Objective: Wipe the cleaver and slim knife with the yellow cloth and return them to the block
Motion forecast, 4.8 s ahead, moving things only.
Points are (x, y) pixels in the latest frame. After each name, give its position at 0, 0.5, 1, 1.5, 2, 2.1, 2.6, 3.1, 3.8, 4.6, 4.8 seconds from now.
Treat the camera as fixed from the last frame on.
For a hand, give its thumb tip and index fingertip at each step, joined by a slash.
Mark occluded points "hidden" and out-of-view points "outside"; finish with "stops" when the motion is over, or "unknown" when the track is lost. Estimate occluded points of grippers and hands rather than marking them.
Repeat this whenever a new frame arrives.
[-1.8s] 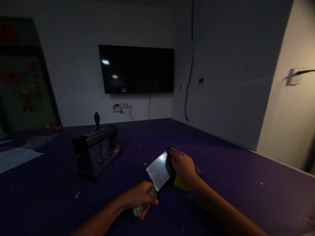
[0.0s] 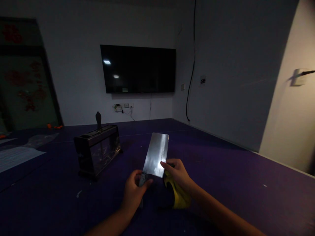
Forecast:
steel cleaver: (155, 161) (154, 160) (153, 161) (149, 159) (150, 160) (150, 159) (150, 159) (148, 159) (146, 158) (149, 159) (149, 160)
yellow and grey cloth: (178, 193) (179, 194) (178, 195) (179, 187) (179, 187) (179, 187) (179, 189) (180, 192) stops
left hand: (152, 179)/(144, 173) (155, 180)/(154, 181) (153, 179)/(150, 184) (150, 177)/(145, 183) stops
right hand: (161, 163)/(162, 170) (163, 163)/(163, 170) (161, 162)/(162, 171) (166, 162)/(163, 154) (167, 164)/(157, 158) (167, 164)/(157, 159) (164, 166)/(156, 162) (162, 172)/(154, 168) (160, 177)/(152, 174) (162, 172)/(154, 168) (162, 170)/(155, 166)

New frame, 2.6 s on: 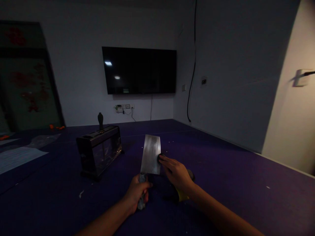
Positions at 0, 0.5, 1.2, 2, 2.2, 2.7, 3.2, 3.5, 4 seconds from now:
right hand: (165, 167)/(157, 162) (163, 173)/(155, 169) (161, 178)/(153, 175) (163, 173)/(155, 169) (163, 171)/(156, 167) (172, 162)/(162, 155) (169, 161)/(161, 157) (167, 164)/(159, 160) (167, 165)/(159, 160)

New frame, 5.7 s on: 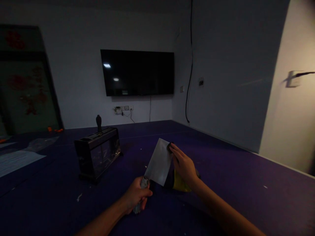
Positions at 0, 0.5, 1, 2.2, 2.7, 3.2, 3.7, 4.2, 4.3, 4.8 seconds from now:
steel cleaver: (158, 167) (150, 161) (149, 162) (158, 167) (152, 162) (152, 160) (158, 168) (160, 170) (159, 169) (155, 160)
yellow and grey cloth: (180, 182) (179, 192) (179, 193) (181, 182) (179, 192) (179, 194) (181, 185) (181, 177) (180, 180) (185, 180)
right hand: (174, 156)/(168, 148) (164, 171)/(155, 166) (164, 175)/(153, 170) (175, 160)/(165, 150) (166, 176)/(151, 171) (162, 182)/(149, 179) (172, 163)/(161, 155) (174, 158)/(165, 150) (172, 161)/(162, 153) (159, 179)/(148, 174)

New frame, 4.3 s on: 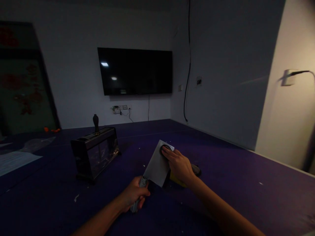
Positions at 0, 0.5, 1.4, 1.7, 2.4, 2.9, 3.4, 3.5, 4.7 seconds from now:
steel cleaver: (157, 168) (154, 159) (155, 167) (159, 170) (156, 165) (157, 156) (159, 158) (160, 158) (161, 172)
left hand: (150, 193)/(146, 189) (149, 190)/(145, 186) (150, 194)/(148, 188) (152, 196)/(150, 188) (149, 188)/(148, 183) (148, 186)/(147, 181) (148, 188)/(147, 182) (148, 188)/(148, 183) (147, 194)/(151, 188)
right hand: (170, 160)/(161, 152) (158, 177)/(147, 173) (167, 167)/(156, 158) (174, 157)/(165, 146) (166, 167)/(155, 157) (156, 179)/(144, 174) (156, 180)/(144, 175) (156, 180)/(144, 175) (173, 157)/(164, 148)

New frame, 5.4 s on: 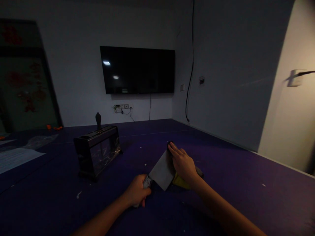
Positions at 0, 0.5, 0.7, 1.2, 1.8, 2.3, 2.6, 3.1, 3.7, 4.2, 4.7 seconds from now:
steel cleaver: (162, 172) (159, 167) (158, 166) (154, 164) (151, 161) (147, 159) (144, 157) (142, 157) (148, 159) (155, 163) (128, 129)
left hand: (150, 194)/(151, 188) (149, 190)/(148, 184) (149, 189)/(148, 184) (147, 187)/(147, 183) (146, 185)/(146, 181) (145, 182)/(144, 178) (144, 180)/(143, 177) (143, 178)/(141, 177) (145, 184)/(144, 180) (147, 188)/(145, 182) (118, 150)/(116, 145)
right hand: (176, 157)/(168, 147) (176, 158)/(168, 148) (176, 158)/(169, 148) (172, 162)/(164, 153) (168, 167)/(158, 157) (166, 172)/(154, 163) (164, 176)/(151, 168) (165, 178)/(150, 171) (168, 167)/(157, 159) (176, 158)/(167, 149) (172, 164)/(164, 157)

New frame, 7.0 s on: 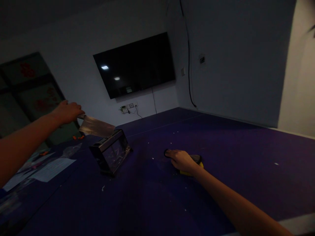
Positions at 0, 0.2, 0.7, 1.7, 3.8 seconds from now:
steel cleaver: (95, 126) (98, 124) (109, 128) (114, 126) (114, 126)
yellow and grey cloth: (192, 164) (192, 165) (194, 163) (193, 164) (183, 184)
slim black-handled knife: (103, 129) (103, 129) (103, 129) (103, 129) (156, 156)
right hand: (173, 160)/(164, 155) (173, 160)/(164, 157) (173, 162)/(164, 159) (172, 162)/(164, 159) (162, 163)/(166, 164)

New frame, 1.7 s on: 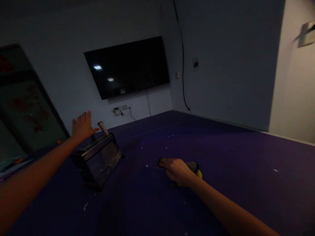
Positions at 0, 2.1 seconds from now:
yellow and grey cloth: (190, 172) (180, 198)
slim black-handled knife: (93, 136) (152, 164)
left hand: (98, 128)/(92, 115) (172, 200)/(179, 198)
right hand: (168, 170)/(158, 166) (157, 173)/(162, 174)

